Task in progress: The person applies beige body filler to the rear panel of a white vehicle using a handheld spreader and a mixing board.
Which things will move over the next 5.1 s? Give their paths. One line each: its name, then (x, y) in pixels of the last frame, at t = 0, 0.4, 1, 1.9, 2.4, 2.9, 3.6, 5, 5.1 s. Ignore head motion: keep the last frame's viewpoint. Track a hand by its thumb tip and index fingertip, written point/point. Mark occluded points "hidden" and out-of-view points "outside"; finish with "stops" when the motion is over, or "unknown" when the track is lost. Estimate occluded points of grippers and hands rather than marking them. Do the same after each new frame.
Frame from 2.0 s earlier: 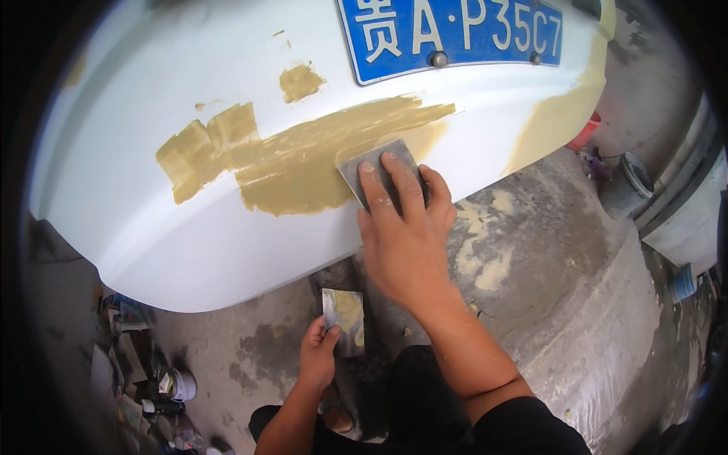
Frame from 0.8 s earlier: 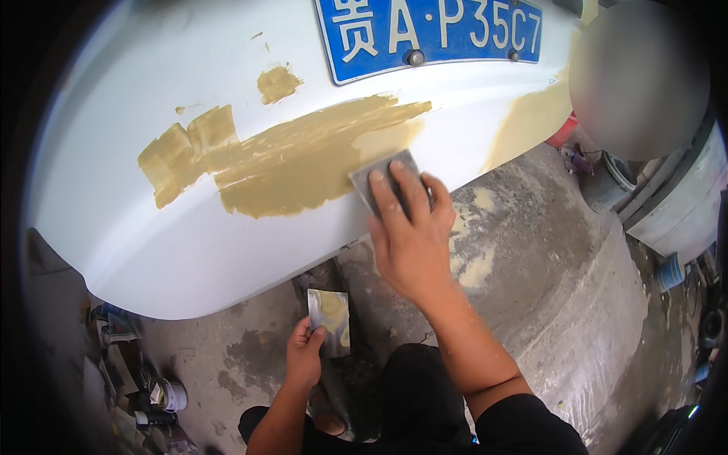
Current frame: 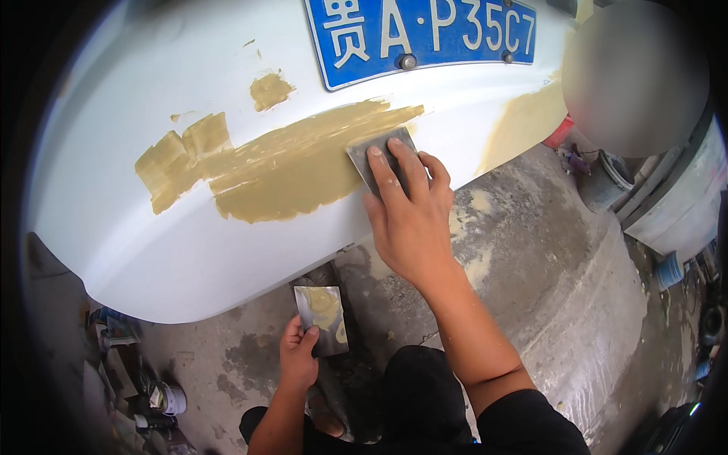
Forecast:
small gray spreader: (386, 160) (382, 193) (384, 174) (331, 193) (391, 166) (374, 247) (365, 275) (411, 144) (406, 160)
metal mixing board with beige filler: (322, 321) (320, 320) (324, 323) (316, 323) (313, 322) (304, 309) (306, 294) (314, 309) (311, 309)
left hand: (315, 329)/(311, 311) (314, 328)/(310, 308) (317, 330)/(314, 312) (309, 333)/(305, 313) (306, 332)/(302, 312) (298, 327)/(286, 298) (305, 324)/(289, 294) (309, 324)/(300, 300) (307, 325)/(298, 301)
right hand: (379, 206)/(374, 161) (379, 222)/(370, 185) (376, 215)/(369, 169) (325, 229)/(319, 183) (373, 207)/(378, 160) (365, 282)/(357, 247) (376, 304)/(363, 280) (403, 182)/(402, 144) (396, 195)/(396, 157)

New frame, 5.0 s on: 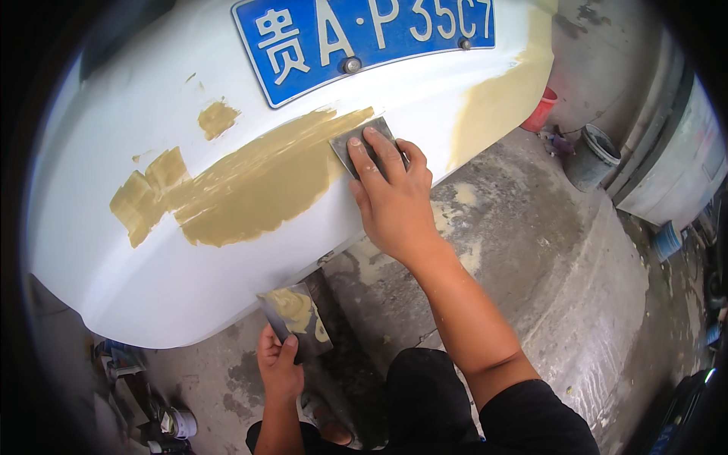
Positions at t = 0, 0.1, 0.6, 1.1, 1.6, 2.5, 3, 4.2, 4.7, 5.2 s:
small gray spreader: (365, 148) (363, 165) (361, 163) (348, 212) (355, 203) (368, 186) (379, 171) (395, 153) (346, 246) (348, 308)
metal mixing board with beige filler: (296, 322) (294, 323) (296, 322) (291, 321) (288, 320) (285, 325) (288, 324) (293, 324) (276, 323) (285, 322)
left hand: (292, 337)/(282, 315) (290, 339)/(281, 316) (291, 339)/(282, 315) (287, 336)/(278, 313) (285, 337)/(276, 314) (284, 340)/(272, 317) (285, 341)/(275, 318) (288, 340)/(277, 317) (278, 342)/(262, 312) (285, 342)/(267, 312)
right hand: (363, 187)/(355, 149) (359, 201)/(352, 163) (357, 204)/(351, 161) (347, 240)/(338, 202) unknown

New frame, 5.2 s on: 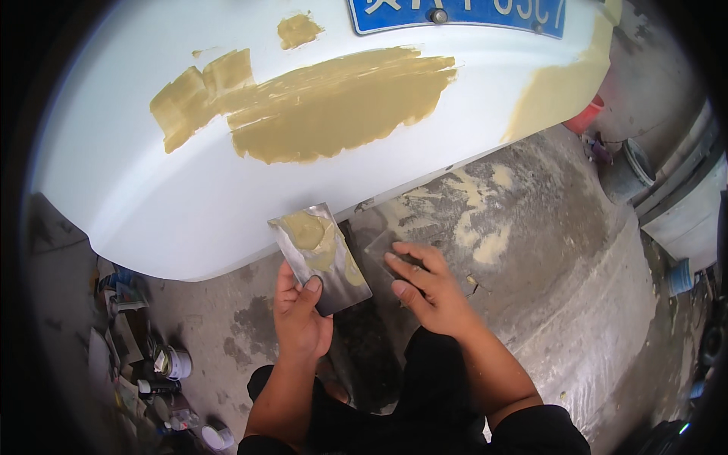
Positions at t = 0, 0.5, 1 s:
small gray spreader: (391, 255) (405, 235) (462, 103)
metal mixing board with beige filler: (321, 259) (304, 255) (307, 259)
left hand: (318, 280)/(303, 246) (305, 282)/(285, 250) (304, 279)/(290, 249)
right hand: (397, 288)/(389, 261) (415, 263)/(409, 234) (449, 129)/(458, 96)

